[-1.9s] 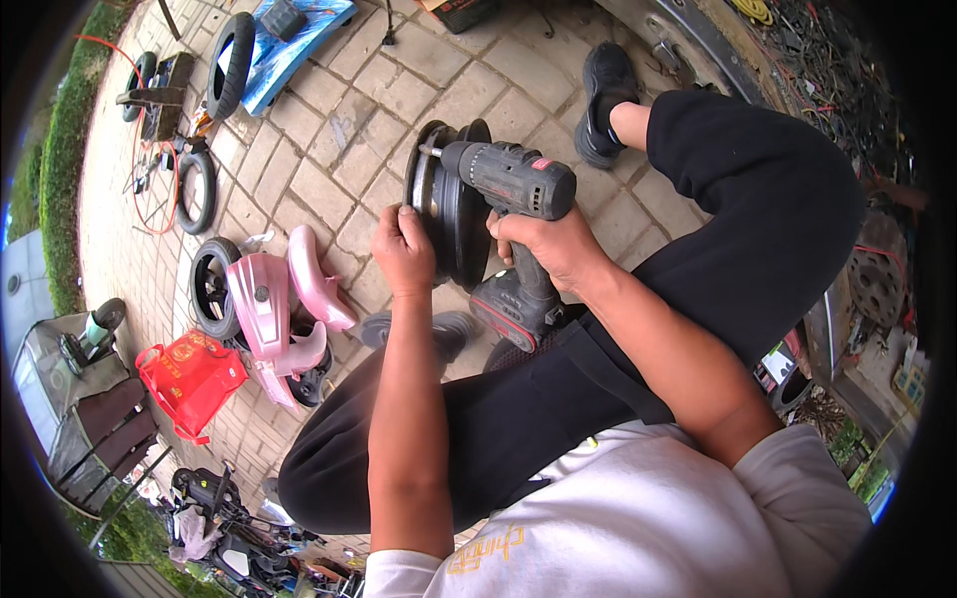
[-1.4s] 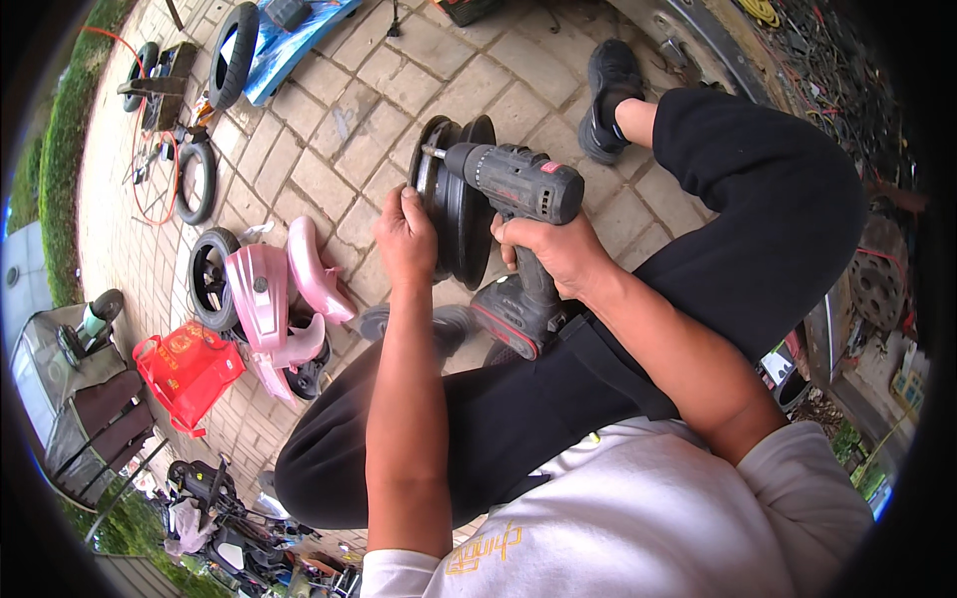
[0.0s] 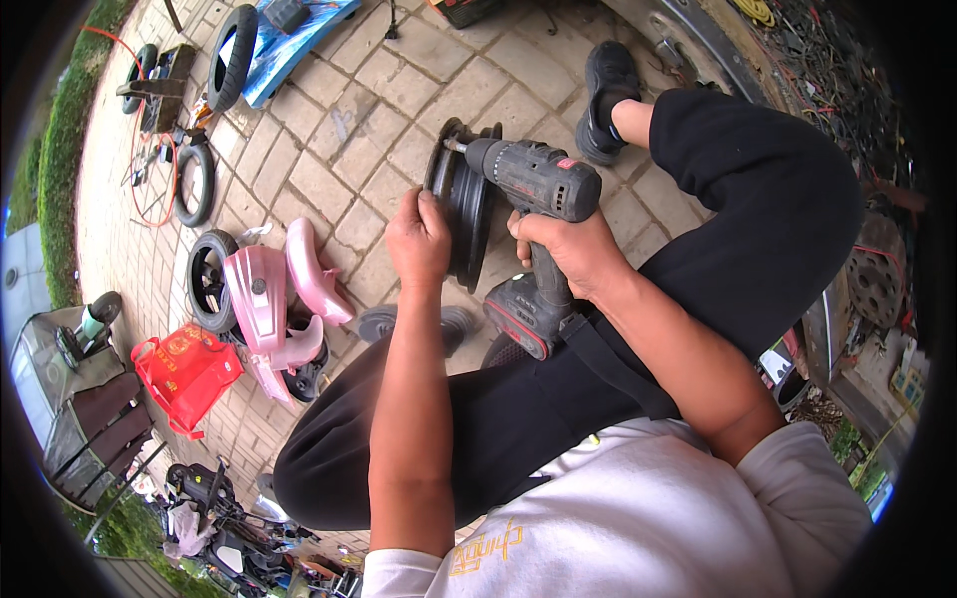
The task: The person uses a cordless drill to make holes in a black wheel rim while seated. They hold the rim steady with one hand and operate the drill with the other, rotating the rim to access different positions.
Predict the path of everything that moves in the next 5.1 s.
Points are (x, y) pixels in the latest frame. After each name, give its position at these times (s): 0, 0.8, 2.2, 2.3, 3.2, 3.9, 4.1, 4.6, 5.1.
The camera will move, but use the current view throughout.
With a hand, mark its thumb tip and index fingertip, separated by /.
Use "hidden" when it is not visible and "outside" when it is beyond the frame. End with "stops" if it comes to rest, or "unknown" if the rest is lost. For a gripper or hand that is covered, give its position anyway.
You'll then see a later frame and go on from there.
gray cordless drill: (540, 227) (545, 237) (528, 243) (530, 237) (533, 239) (529, 239) (529, 242) (528, 245) (521, 229)
left hand: (425, 192)/(428, 191) (425, 196)/(426, 193) (405, 198)/(410, 177) (406, 199)/(410, 178) stops
right hand: (517, 227)/(517, 200) (523, 242)/(522, 217) (508, 247)/(510, 246) (509, 241)/(511, 240) (514, 239)/(516, 238) (509, 243)/(511, 241) (509, 245)/(512, 245) (509, 249)/(511, 249) (499, 231)/(495, 217)

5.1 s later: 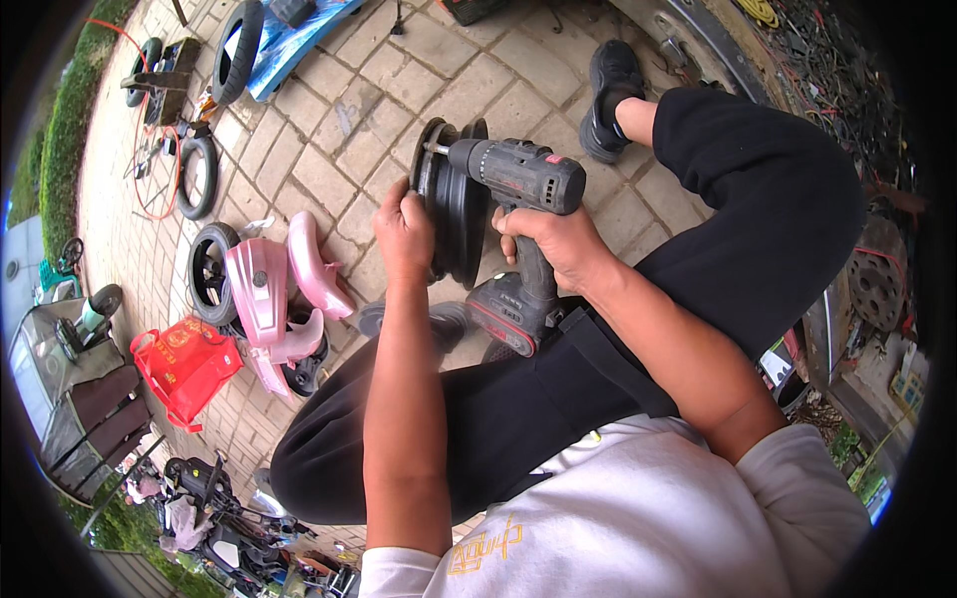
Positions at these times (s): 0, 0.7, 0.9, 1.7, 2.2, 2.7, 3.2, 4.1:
black wheel rim: (450, 202) (448, 204) (456, 201) (463, 199) (457, 197) (451, 205) (461, 205) (468, 194)
gray cordless drill: (523, 223) (518, 221) (527, 231) (528, 205) (519, 252) (518, 212) (525, 205) (549, 201)
left hand: (407, 193)/(408, 176) (403, 201)/(403, 181) (418, 195)/(418, 179) (431, 201)/(431, 184) (413, 195)/(416, 180) (423, 201)/(423, 188) (434, 206)/(433, 198) (445, 179)/(437, 183)
right hand: (502, 224)/(498, 210) (500, 223)/(497, 214) (516, 230)/(508, 197) (516, 196)/(514, 183) (510, 259)/(500, 240) (512, 208)/(507, 199) (514, 199)/(511, 184) (532, 201)/(531, 185)

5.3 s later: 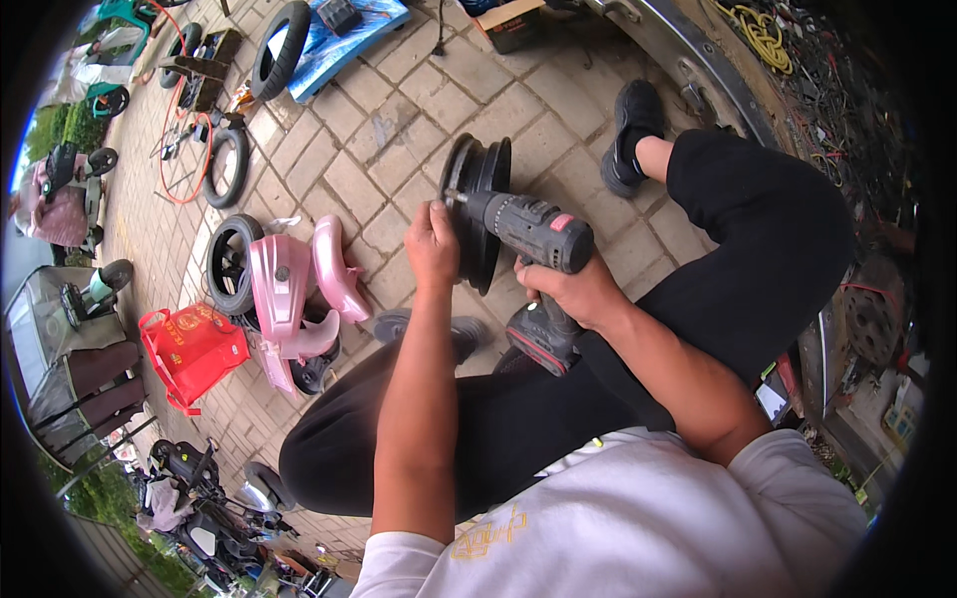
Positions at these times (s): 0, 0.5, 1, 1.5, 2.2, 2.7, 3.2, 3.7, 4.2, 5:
black wheel rim: (474, 212) (476, 210) (475, 211) (477, 210) (477, 210) (475, 211) (475, 228) (462, 216) (380, 154) (381, 187)
gray cordless drill: (543, 269) (546, 274) (556, 264) (549, 251) (545, 249) (546, 266) (536, 235) (584, 212) (594, 213) (576, 210)
left hand: (436, 202)/(442, 212) (437, 202)/(442, 216) (436, 197)/(441, 212) (436, 198)/(443, 214) (436, 199)/(442, 216) (432, 201)/(439, 220) (436, 214)/(439, 231) (432, 199)/(436, 212) (350, 172)/(358, 158) (346, 199)/(351, 190)
right hand: (523, 273)/(521, 262) (524, 275)/(522, 262) (535, 262)/(534, 248) (531, 251)/(530, 238) (527, 245)/(527, 239) (527, 265)/(529, 256) (518, 229)/(519, 214) (565, 210)/(564, 187) (571, 206)/(577, 198) (555, 205)/(558, 200)

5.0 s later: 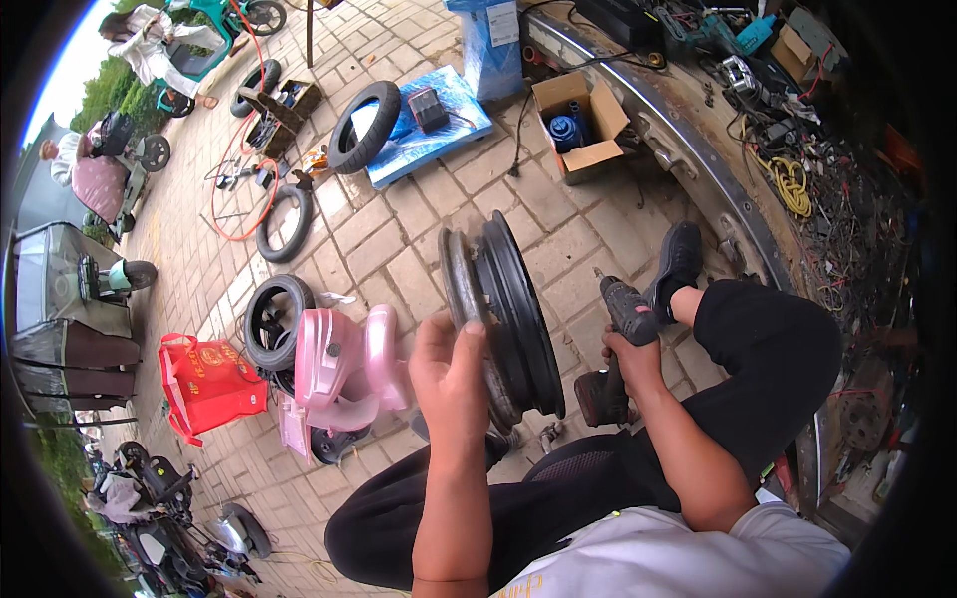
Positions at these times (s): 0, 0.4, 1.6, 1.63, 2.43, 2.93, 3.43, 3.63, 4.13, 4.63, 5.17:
black wheel rim: (502, 318) (486, 323) (516, 338) (516, 337) (532, 331) (527, 319) (523, 310) (523, 322) (526, 331) (513, 300) (534, 330)
gray cordless drill: (622, 342) (617, 334) (601, 336) (604, 333) (586, 337) (601, 366) (617, 356) (634, 343) (633, 347) (625, 354) (632, 350)
left hand: (473, 323)/(472, 314) (458, 305)/(459, 306) (490, 330)/(492, 335) (490, 329)/(492, 335) (507, 307)/(509, 315) (512, 319)/(508, 303) (515, 332)/(516, 331) (503, 303)/(507, 305) (496, 296)/(500, 295) (512, 312)/(499, 291) (535, 309)/(522, 296)
right hand: (605, 336)/(608, 333) (603, 335)/(608, 324) (580, 344)/(578, 325) (583, 343)/(580, 322) (570, 341)/(567, 326) (585, 374)/(582, 360) (602, 359)/(601, 346) (615, 348)/(618, 323) (615, 350)/(615, 329) (607, 359)/(606, 341) (617, 357)/(616, 334)

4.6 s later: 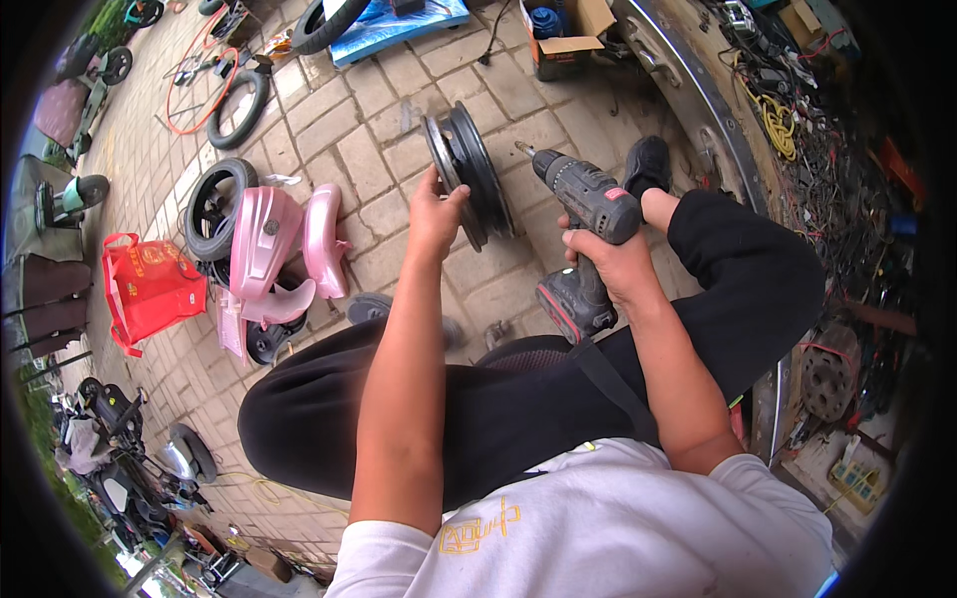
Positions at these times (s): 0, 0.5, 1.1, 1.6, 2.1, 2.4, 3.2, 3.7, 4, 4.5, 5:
black wheel rim: (468, 175) (487, 208) (492, 206) (492, 206) (487, 206) stops
gray cordless drill: (589, 233) (597, 231) (591, 247) (585, 241) (589, 242) (579, 244) (586, 248) (574, 245) (569, 247) (572, 252) (573, 258)
left hand: (466, 186)/(454, 165) (491, 184)/(478, 171) (508, 182)/(484, 166) (510, 184)/(490, 172) (497, 183)/(473, 169) (499, 184)/(478, 172) (490, 184)/(473, 170) (484, 183)/(471, 172) stops
right hand: (569, 236)/(569, 217) (580, 235)/(580, 213) (572, 259)/(579, 240) (562, 252)/(570, 229) (572, 249)/(573, 242) (558, 253)/(563, 242) (563, 257)/(570, 245) (554, 257)/(562, 243) (549, 259)/(558, 244) (551, 266)/(559, 243) (552, 272)/(562, 247)

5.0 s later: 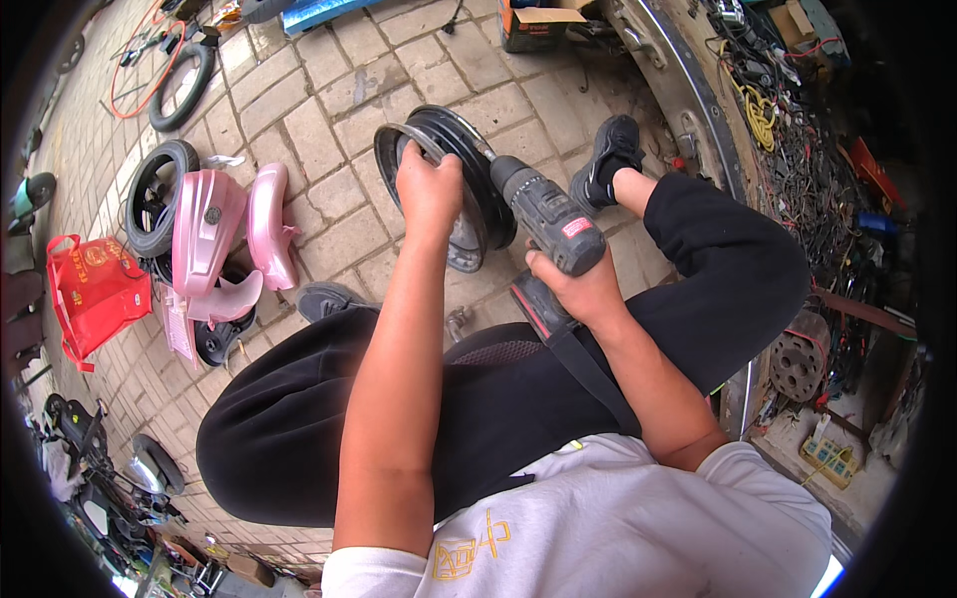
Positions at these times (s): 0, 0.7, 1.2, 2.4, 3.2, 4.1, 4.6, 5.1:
black wheel rim: (446, 185) (444, 185) (437, 184) (437, 183) (433, 183) (430, 112) (461, 102) (432, 155)
gray cordless drill: (550, 244) (550, 247) (543, 247) (550, 248) (540, 255) (594, 235) (594, 227) (727, 187)
left hand: (445, 159)/(432, 147) (443, 156)/(432, 148) (434, 156)/(425, 150) (427, 154)/(418, 152) (428, 153)/(419, 153) (392, 113)/(376, 76) (413, 97)/(396, 57) (413, 135)/(410, 121)
right hand: (529, 259)/(538, 231) (530, 263)/(539, 232) (525, 263)/(532, 234) (532, 267)/(540, 231) (524, 275)/(536, 221) (579, 233)/(585, 207) (579, 232)/(586, 203) (731, 172)/(738, 140)

